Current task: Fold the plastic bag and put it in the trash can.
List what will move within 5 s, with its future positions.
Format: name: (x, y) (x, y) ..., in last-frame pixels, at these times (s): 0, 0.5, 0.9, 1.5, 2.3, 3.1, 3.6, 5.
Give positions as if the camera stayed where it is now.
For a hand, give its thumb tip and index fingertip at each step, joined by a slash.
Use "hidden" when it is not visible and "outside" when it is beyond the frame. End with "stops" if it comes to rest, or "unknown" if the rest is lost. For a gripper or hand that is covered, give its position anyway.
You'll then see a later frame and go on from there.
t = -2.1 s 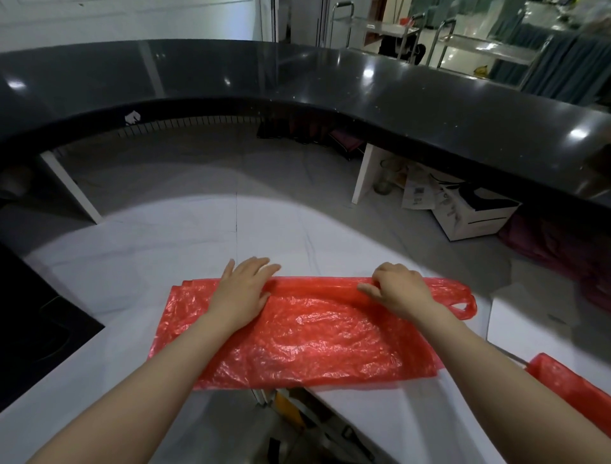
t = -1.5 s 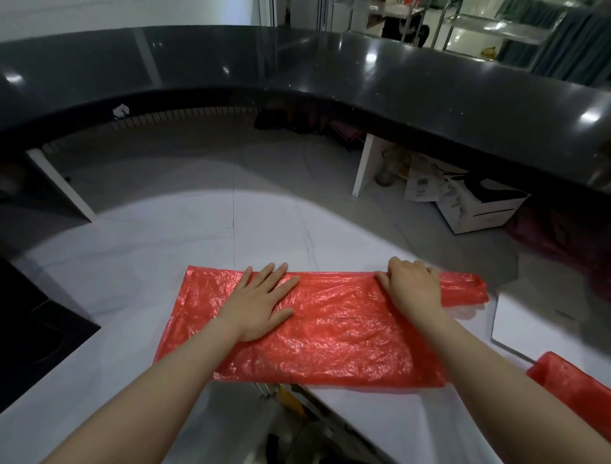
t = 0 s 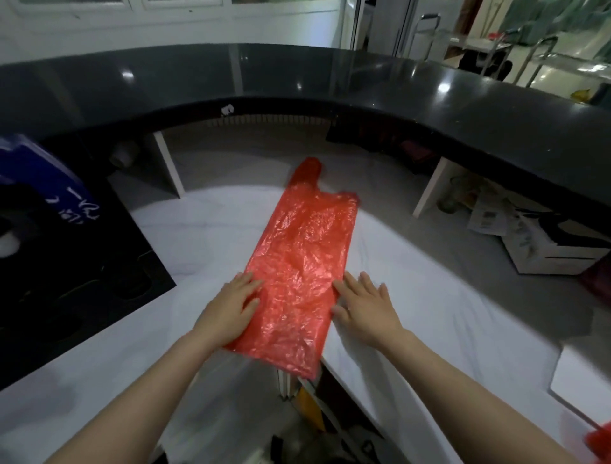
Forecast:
red plastic bag: (301, 270) (298, 259) (298, 258) (296, 246) (299, 256) (294, 249) (307, 253) (306, 259)
left hand: (260, 293)/(264, 271) (273, 319)/(263, 278) (262, 355)/(279, 313) (261, 314)/(266, 309) (293, 332)/(297, 295) (264, 314)/(274, 298) (264, 305)/(262, 297) (290, 318)/(286, 286)
right hand: (329, 301)/(333, 272) (329, 304)/(334, 273) (319, 360)/(319, 306) (342, 313)/(339, 321) (343, 301)/(343, 301) (315, 328)/(319, 288) (347, 306)/(344, 307) (362, 297)/(361, 314)

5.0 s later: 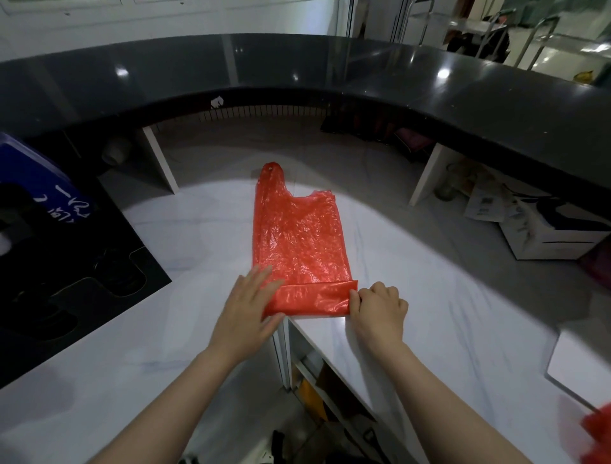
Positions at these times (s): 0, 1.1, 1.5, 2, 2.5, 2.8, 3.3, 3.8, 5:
red plastic bag: (301, 251) (302, 254) (306, 258) (305, 261) (307, 263) (308, 262) (308, 271) (312, 278) (310, 296)
left hand: (285, 310)/(280, 278) (263, 301)/(262, 287) (284, 318)/(287, 285) (286, 320)/(289, 284) (267, 291)/(257, 266) (276, 302)/(277, 289) (275, 310)/(279, 298) (277, 301)/(286, 272) (299, 313)/(300, 284)
right hand: (357, 287)/(358, 305) (349, 298)/(345, 300) (347, 295)/(350, 283) (334, 312)/(335, 281) (358, 290)/(359, 284) (355, 288)/(358, 269) (362, 306)/(355, 291) (357, 300)/(359, 283) (350, 300)/(349, 281)

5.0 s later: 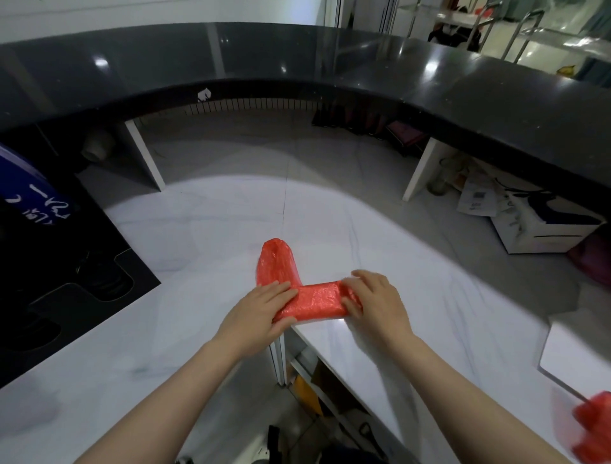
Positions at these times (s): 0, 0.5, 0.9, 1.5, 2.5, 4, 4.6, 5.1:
red plastic bag: (305, 295) (310, 285) (309, 283) (306, 285) (333, 293) outside outside outside
left hand: (294, 313)/(294, 283) (272, 287)/(262, 272) (273, 281)/(272, 275) (286, 304)/(283, 283) (320, 309)/(326, 270) outside outside outside
right hand: (346, 298)/(344, 279) (361, 280)/(367, 275) (342, 276)/(359, 243) (320, 286)/(316, 278) (337, 324)/(348, 284) outside outside outside

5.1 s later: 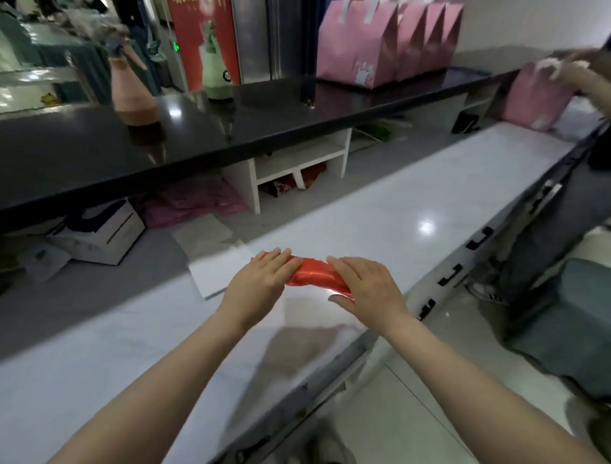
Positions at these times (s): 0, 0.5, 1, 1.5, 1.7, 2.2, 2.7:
red plastic bag: (310, 273) (460, 324) outside outside outside outside outside
left hand: (269, 283)/(290, 260) (388, 321)/(427, 304) outside outside outside outside outside
right hand: (332, 299)/(333, 262) (502, 359)/(495, 335) outside outside outside outside outside

